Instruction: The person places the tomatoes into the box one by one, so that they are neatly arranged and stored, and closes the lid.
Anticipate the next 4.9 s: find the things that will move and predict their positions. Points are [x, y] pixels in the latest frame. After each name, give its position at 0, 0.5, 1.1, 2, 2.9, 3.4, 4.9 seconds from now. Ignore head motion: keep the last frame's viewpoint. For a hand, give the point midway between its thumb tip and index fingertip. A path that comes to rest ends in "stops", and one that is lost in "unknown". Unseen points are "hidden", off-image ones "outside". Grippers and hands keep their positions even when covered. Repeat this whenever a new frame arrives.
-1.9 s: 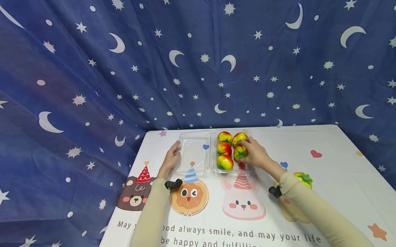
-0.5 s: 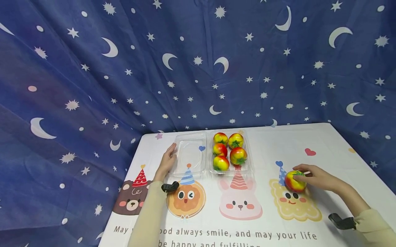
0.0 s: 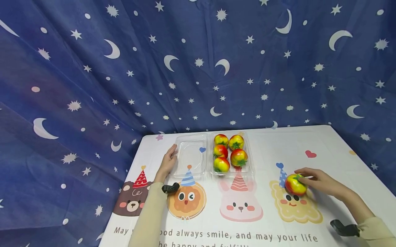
red-yellow tomato: [296, 185] [293, 186] [284, 178] [245, 166] [241, 165] stops
right hand: [294, 177] [293, 179] [283, 173] [245, 164] [241, 163] stops

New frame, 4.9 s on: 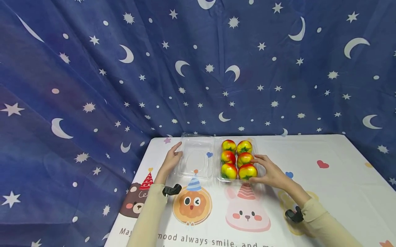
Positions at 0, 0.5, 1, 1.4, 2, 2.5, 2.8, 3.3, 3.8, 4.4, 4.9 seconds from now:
clear plastic box with hinged lid: [197, 156] [197, 154] [199, 151] [200, 150] [203, 147] [206, 146] [210, 145] [217, 145] [225, 146] [232, 148] [235, 150]
left hand: [181, 147] [181, 142] [184, 135] [184, 132] [188, 125] [194, 122] [199, 120] [210, 117] [221, 119] [231, 124] [237, 128]
right hand: [249, 171] [249, 171] [249, 171] [249, 171] [250, 170] [254, 165] [258, 165] [262, 165] [264, 165] [264, 168] [264, 169]

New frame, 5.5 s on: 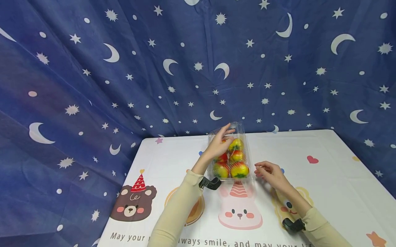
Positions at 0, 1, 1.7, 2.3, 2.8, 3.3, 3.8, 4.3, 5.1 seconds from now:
left hand: [231, 131] [233, 131] [234, 132] [235, 133] [236, 134] [237, 136] [238, 138] [239, 139] [241, 142]

